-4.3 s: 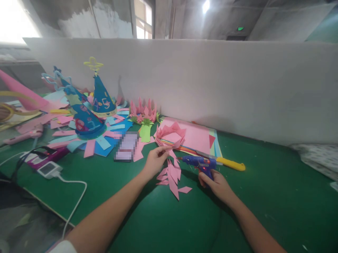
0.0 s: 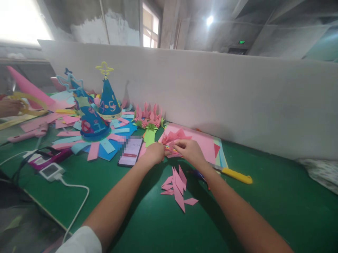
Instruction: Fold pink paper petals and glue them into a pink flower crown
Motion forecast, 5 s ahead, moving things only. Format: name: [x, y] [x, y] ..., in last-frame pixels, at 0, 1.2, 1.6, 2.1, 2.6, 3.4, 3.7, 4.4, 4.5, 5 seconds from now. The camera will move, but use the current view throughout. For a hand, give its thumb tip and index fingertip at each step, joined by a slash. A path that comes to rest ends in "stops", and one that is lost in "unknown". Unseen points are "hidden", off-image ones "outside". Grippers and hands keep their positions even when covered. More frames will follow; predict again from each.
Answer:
left hand: [176, 153]/[163, 159] [170, 151]/[164, 158] [170, 150]/[166, 158] [169, 151]/[169, 156] [171, 149]/[170, 156] [171, 149]/[171, 156] [170, 152]/[169, 157] [167, 150]/[167, 156] [165, 150]/[166, 156] [172, 175]/[171, 173]
right hand: [174, 145]/[172, 148] [173, 146]/[172, 149] [173, 145]/[174, 149] [173, 144]/[175, 148] [173, 144]/[175, 148] [171, 143]/[173, 147] [171, 142]/[172, 146] [170, 141]/[170, 146] [173, 140]/[171, 144] [218, 179]/[222, 182]

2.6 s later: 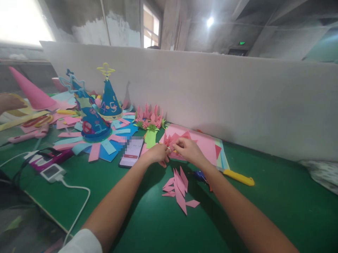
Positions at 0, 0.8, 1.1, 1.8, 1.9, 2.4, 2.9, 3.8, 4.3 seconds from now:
blue hot glue gun: [201, 175] [201, 175] [201, 175] [201, 175] [201, 175] [201, 175] [215, 177] [213, 178] [212, 178]
left hand: [172, 150]/[171, 158] [172, 150]/[172, 158] [171, 153]/[170, 158] [168, 151]/[168, 157] [166, 152]/[167, 158] [174, 177]/[173, 175] [178, 174]/[176, 176] [182, 166]/[179, 168] [182, 167]/[179, 168]
right hand: [175, 145]/[177, 150] [172, 144]/[174, 149] [172, 143]/[173, 148] [172, 143]/[171, 148] [174, 142]/[173, 145] [220, 181]/[224, 184] [215, 188]/[216, 183] [205, 186]/[207, 195] [205, 185]/[208, 197]

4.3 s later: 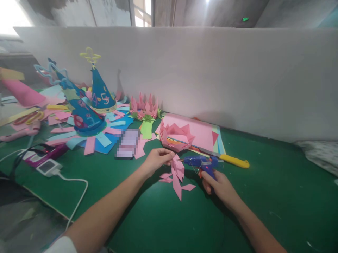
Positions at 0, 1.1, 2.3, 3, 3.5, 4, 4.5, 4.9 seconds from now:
blue hot glue gun: [204, 163] [204, 163] [204, 162] [208, 163] [197, 158] stops
folded pink paper petal: [176, 161] [176, 161] [171, 153] [171, 147] [173, 142] [176, 144] [178, 142] [178, 129]
left hand: [177, 154]/[175, 156] [177, 154]/[175, 155] [170, 147]/[168, 148] [171, 143]/[171, 146] [174, 144]/[176, 143] [168, 146]/[167, 150] [171, 144]/[171, 146] [172, 142]/[170, 144]
right hand: [200, 170]/[204, 181] [200, 170]/[207, 186] [200, 169]/[202, 174] [207, 158]/[214, 170] [176, 144]/[171, 136] [177, 143]/[177, 145] [177, 138]/[180, 139] [179, 126]/[178, 127]

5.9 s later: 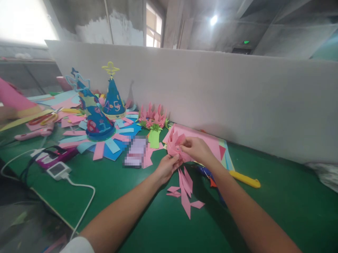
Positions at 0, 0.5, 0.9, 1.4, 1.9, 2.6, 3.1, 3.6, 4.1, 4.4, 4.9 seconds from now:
blue hot glue gun: [209, 173] [209, 173] [209, 173] [209, 173] [209, 173] [209, 173] [209, 173] [209, 173] [219, 177] [219, 170] [224, 171]
folded pink paper petal: hidden hidden hidden hidden hidden hidden hidden hidden [188, 185] [183, 181] [179, 166]
left hand: [179, 154]/[178, 156] [178, 154]/[178, 156] [178, 154]/[178, 156] [178, 154]/[178, 156] [178, 153]/[178, 156] [179, 153]/[177, 157] [177, 153]/[175, 156] [169, 153]/[169, 161] [189, 184]/[191, 183] [186, 185]/[186, 185] [186, 168]/[180, 164]
right hand: [182, 147]/[181, 149] [180, 148]/[180, 150] [180, 148]/[180, 150] [180, 147]/[179, 150] [180, 148]/[178, 148] [182, 149]/[177, 147] [181, 147]/[177, 142] [216, 178]/[222, 181] [219, 186]/[224, 182] [217, 183]/[219, 176] [214, 183]/[215, 188]

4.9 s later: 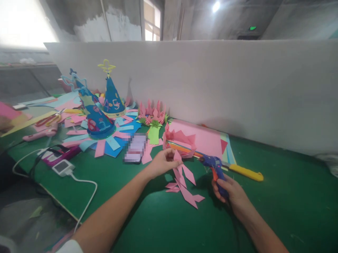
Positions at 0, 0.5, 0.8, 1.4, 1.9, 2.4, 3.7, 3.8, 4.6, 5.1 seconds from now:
blue hot glue gun: [214, 164] [215, 168] [211, 170] [210, 169] [210, 169] [210, 169] [211, 167] [212, 168] [199, 165] [199, 165]
folded pink paper petal: [178, 161] [177, 160] [178, 161] [177, 162] [176, 160] [173, 157] [170, 146] [172, 148] [182, 153] [182, 148]
left hand: [184, 162]/[179, 159] [181, 157]/[176, 160] [181, 158]/[176, 163] [181, 158]/[175, 163] [179, 156]/[174, 161] [177, 154]/[173, 156] [170, 143]/[167, 142] [171, 145]/[170, 145] [175, 155]/[172, 161] [177, 153]/[172, 159]
right hand: [214, 177]/[215, 182] [209, 182]/[210, 187] [206, 181]/[207, 189] [205, 180]/[209, 190] [205, 180]/[210, 190] [205, 179]/[211, 191] [215, 173]/[216, 172] [215, 169]/[216, 168] [184, 147]/[186, 152] [182, 140]/[185, 145]

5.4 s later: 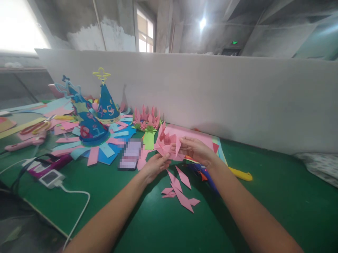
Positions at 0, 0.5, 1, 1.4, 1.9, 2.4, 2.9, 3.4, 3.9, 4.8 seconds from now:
folded pink paper petal: [178, 145] [181, 133] [174, 140] [172, 142] [171, 144] [170, 144] [169, 145] hidden hidden hidden
left hand: [170, 153]/[167, 158] [169, 153]/[169, 151] [170, 153]/[170, 150] [169, 153]/[170, 151] [169, 153]/[170, 150] [169, 152]/[169, 149] [169, 152]/[168, 150] [156, 149]/[155, 156] [138, 145]/[141, 141] [172, 164]/[171, 165]
right hand: [178, 140]/[177, 143] [182, 129]/[183, 132] [174, 138]/[175, 142] [173, 140]/[175, 145] [172, 141]/[174, 145] [171, 142]/[174, 147] [170, 144]/[172, 146] [178, 141]/[179, 134] [178, 141]/[180, 132] [177, 141]/[180, 131]

